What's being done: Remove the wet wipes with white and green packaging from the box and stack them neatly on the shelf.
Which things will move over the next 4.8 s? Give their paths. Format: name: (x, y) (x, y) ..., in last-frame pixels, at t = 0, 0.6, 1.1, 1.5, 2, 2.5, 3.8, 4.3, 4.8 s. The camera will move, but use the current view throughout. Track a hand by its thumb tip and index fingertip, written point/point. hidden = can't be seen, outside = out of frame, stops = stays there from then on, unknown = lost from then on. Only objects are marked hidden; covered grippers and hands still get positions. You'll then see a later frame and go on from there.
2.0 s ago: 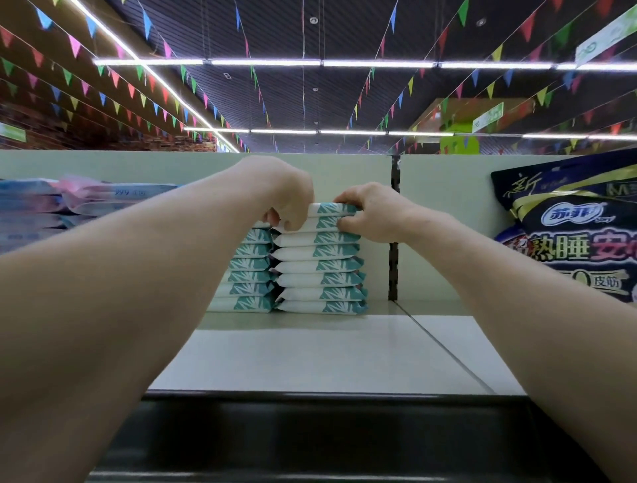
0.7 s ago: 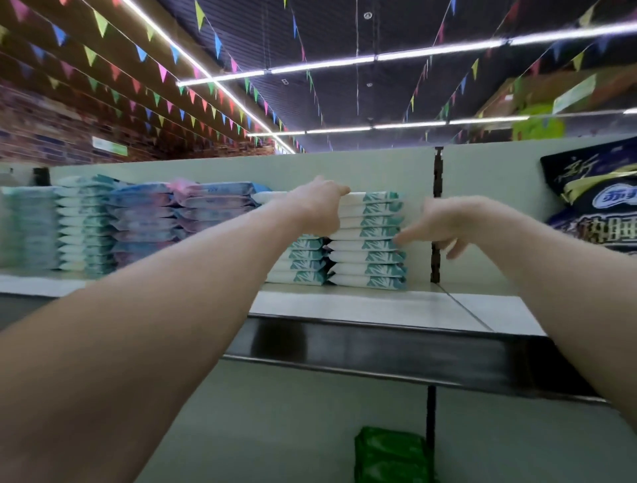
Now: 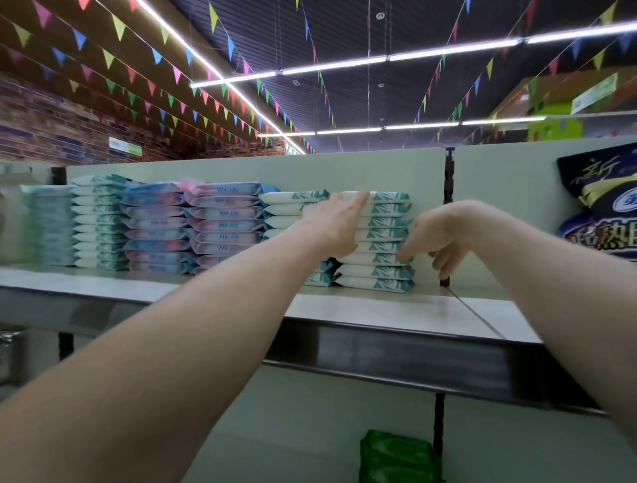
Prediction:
left hand: (349, 234)/(365, 184) (310, 263)/(317, 219) (244, 263)/(249, 251) (76, 265)/(88, 256) outside unknown
right hand: (400, 263)/(408, 250) (367, 251)/(356, 239) (283, 263)/(289, 263) (100, 269)/(122, 266) outside unknown

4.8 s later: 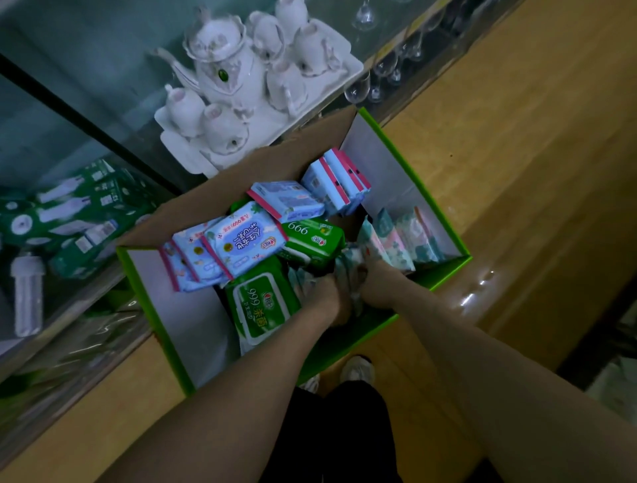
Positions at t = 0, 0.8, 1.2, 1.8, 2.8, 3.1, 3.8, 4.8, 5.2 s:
white and teal wet wipe packs: (349, 277) (352, 279) (343, 284) (359, 244) outside hidden hidden hidden hidden
left hand: (350, 285)/(339, 278) (356, 290)/(353, 280) (355, 247)/(341, 251) (354, 219)/(342, 227) outside unknown
right hand: (361, 282)/(361, 273) (337, 276)/(357, 261) (353, 262)/(352, 261) (371, 221)/(384, 225) unknown

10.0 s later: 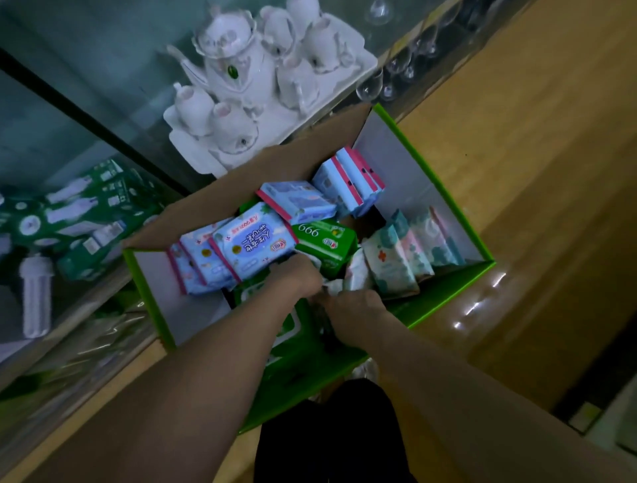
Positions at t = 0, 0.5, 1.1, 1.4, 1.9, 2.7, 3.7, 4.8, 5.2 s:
white and teal wet wipe packs: (326, 294) (327, 310) (307, 285) (324, 254) (381, 202) hidden hidden hidden hidden
left hand: (310, 274)/(311, 284) (329, 284)/(321, 289) (306, 259)/(301, 266) (318, 193)/(306, 221) (387, 163)/(368, 193) unknown
right hand: (329, 309)/(316, 280) (340, 294)/(341, 283) (317, 312)/(317, 265) (343, 247)/(341, 230) (412, 170)/(422, 190) unknown

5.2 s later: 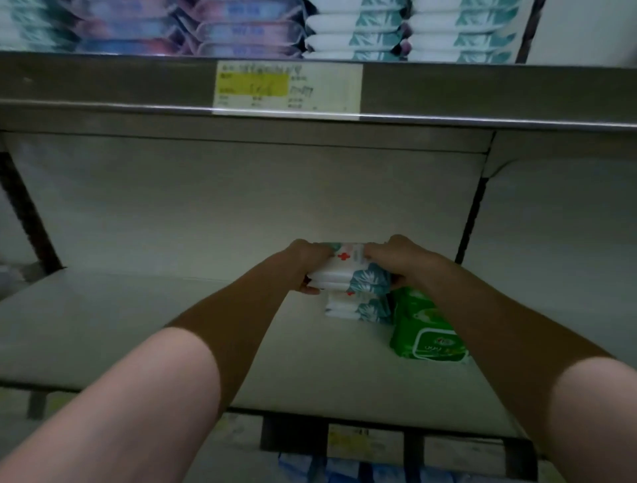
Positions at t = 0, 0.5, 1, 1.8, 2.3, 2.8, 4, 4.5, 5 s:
white and teal wet wipe packs: (349, 269) (377, 254) (378, 260) (369, 268) (358, 274) (358, 274) hidden hidden hidden
left hand: (337, 252)/(329, 263) (352, 270)/(343, 275) (351, 275)/(345, 282) (349, 280)/(341, 288) (341, 280)/(328, 284) (225, 281)/(211, 283) unknown
right hand: (364, 250)/(372, 261) (375, 267)/(382, 275) (379, 273)/(384, 276) (365, 296)/(359, 274) (355, 288)/(349, 273) (255, 283)/(249, 273) unknown

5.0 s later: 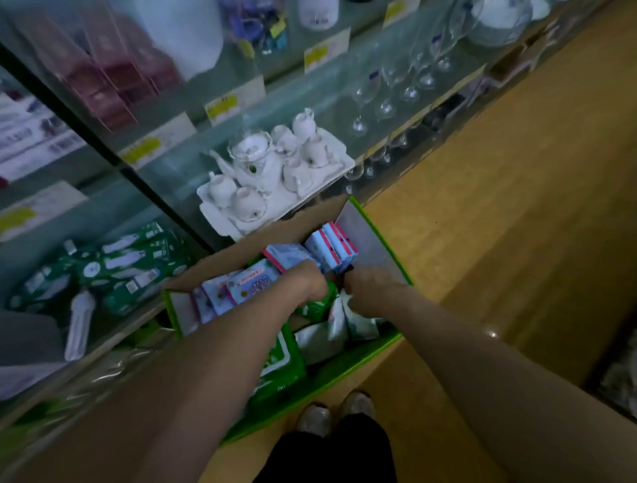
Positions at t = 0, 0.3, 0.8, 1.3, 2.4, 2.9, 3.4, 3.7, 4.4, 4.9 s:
white wet wipe pack with red cross: (336, 319) (336, 319) (336, 319) (341, 301) (342, 308) (337, 304) (332, 297) (357, 289) (328, 295) (327, 293)
white wet wipe pack with red cross: (317, 343) (317, 343) (323, 345) (320, 342) (345, 326) (339, 327) (332, 331) (317, 326) (322, 315) (322, 314)
left hand: (320, 286)/(311, 287) (317, 322)/(313, 323) (318, 343)/(313, 331) (313, 338)/(309, 338) (343, 292)/(348, 307) (337, 299)/(338, 305) (330, 308)/(333, 309) (308, 319)/(315, 315) (323, 292)/(329, 295) (324, 290)/(328, 292)
right hand: (352, 292)/(347, 277) (341, 330)/(337, 319) (333, 330)/(325, 320) (341, 322)/(340, 309) (350, 300)/(350, 299) (346, 304)/(347, 304) (340, 296)/(348, 287) (360, 263)/(352, 259) (343, 277)/(357, 282) (354, 290)/(357, 292)

